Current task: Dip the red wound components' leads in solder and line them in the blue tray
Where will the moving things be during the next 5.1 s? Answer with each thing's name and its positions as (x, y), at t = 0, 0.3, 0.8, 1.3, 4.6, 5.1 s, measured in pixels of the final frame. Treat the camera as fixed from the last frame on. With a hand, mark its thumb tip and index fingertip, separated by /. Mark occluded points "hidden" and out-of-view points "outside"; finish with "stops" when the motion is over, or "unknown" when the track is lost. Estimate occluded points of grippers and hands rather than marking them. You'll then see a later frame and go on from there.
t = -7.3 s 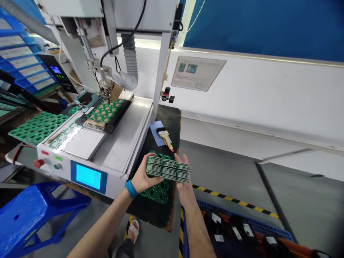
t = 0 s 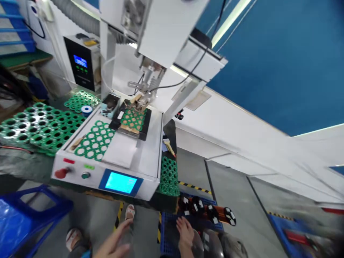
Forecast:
stack of green circuit boards: (169, 176) (169, 176) (167, 180) (169, 180) (187, 178) (190, 177)
right hand: (183, 215)/(180, 216) (184, 174)/(181, 173) (178, 173)/(174, 174) (179, 175)/(175, 176) (199, 181)/(194, 170) unknown

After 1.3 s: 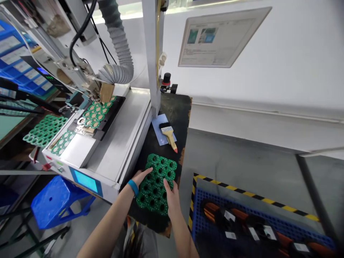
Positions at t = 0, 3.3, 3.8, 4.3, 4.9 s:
stack of green circuit boards: (156, 183) (163, 187) stops
left hand: (154, 169)/(154, 173) (147, 188)/(144, 166) (148, 194)/(147, 165) (146, 204)/(145, 166) (148, 198)/(145, 165)
right hand: (165, 179)/(173, 179) (175, 199)/(181, 177) unknown

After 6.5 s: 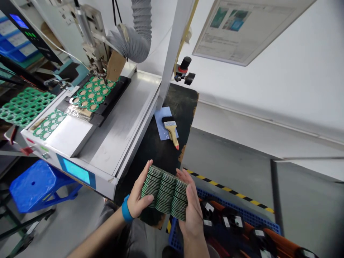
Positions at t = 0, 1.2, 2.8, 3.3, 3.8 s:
stack of green circuit boards: (165, 192) (163, 192) (166, 189) (172, 200) outside
left hand: (153, 196)/(148, 164) (155, 215)/(156, 174) (156, 196)/(151, 161) (161, 216)/(156, 171) outside/(92, 229)

